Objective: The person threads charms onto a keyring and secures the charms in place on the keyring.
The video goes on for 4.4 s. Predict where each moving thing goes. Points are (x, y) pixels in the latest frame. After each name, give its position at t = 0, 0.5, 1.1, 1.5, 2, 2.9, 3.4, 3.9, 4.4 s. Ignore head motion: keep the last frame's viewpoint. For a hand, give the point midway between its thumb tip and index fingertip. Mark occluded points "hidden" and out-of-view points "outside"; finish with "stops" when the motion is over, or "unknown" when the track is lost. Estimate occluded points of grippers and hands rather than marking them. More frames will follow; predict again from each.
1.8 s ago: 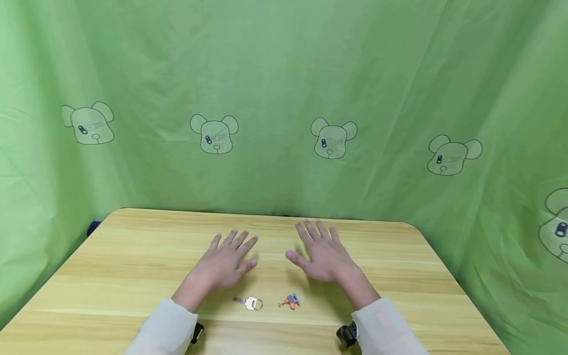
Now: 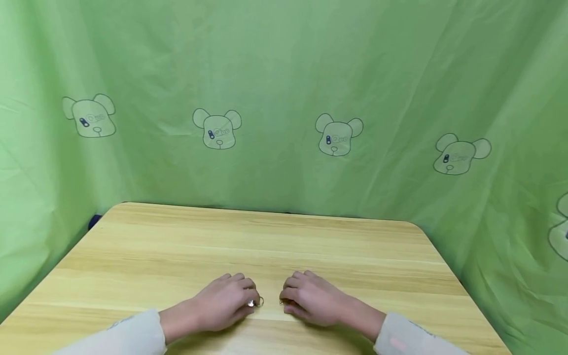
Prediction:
metal key on a keyring: (254, 303) (254, 299) (256, 298) (254, 282) (255, 259) (270, 250) (274, 245) stops
orange and blue charm: (288, 303) (290, 294) (291, 284) (292, 277) (293, 263) (289, 249) stops
left hand: (270, 304) (273, 303) (270, 294) (268, 278) (268, 252) (284, 237) (289, 232) stops
right hand: (296, 302) (298, 300) (298, 292) (300, 272) (302, 249) (298, 234) (299, 229) (298, 230) (296, 233)

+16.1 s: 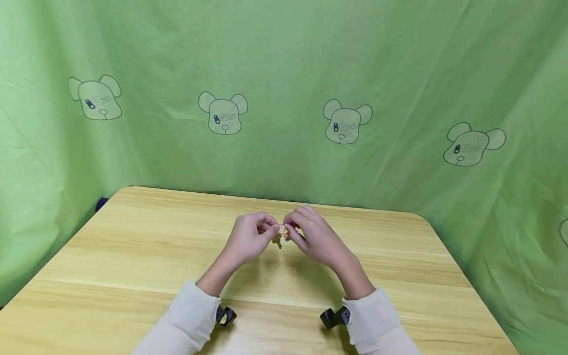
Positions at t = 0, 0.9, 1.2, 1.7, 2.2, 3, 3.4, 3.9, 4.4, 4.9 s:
metal key on a keyring: (277, 239) (276, 236) (275, 235) (275, 234) (273, 233) (273, 233) (272, 233) (268, 240) (260, 247) (278, 252)
orange and blue charm: (288, 236) (286, 235) (286, 235) (284, 236) (283, 236) (283, 238) (289, 242) (288, 243) (277, 255) (293, 262)
left hand: (292, 228) (291, 225) (290, 224) (289, 223) (289, 221) (287, 221) (287, 222) (280, 231) (271, 241) (289, 246)
right hand: (299, 226) (299, 227) (298, 226) (298, 227) (297, 226) (296, 228) (296, 230) (292, 238) (285, 247) (301, 253)

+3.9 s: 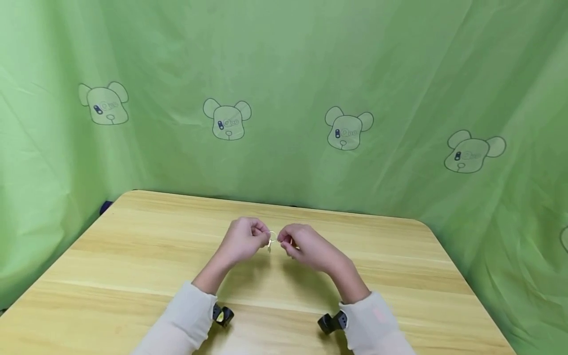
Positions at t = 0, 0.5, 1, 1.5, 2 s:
metal key on a keyring: (270, 244) (262, 251) (280, 256) (286, 255) (287, 255)
orange and blue charm: (290, 247) (279, 259) (295, 267) (301, 266) (302, 267)
left hand: (282, 235) (273, 245) (291, 250) (297, 249) (299, 250)
right hand: (294, 242) (286, 251) (303, 258) (310, 257) (310, 257)

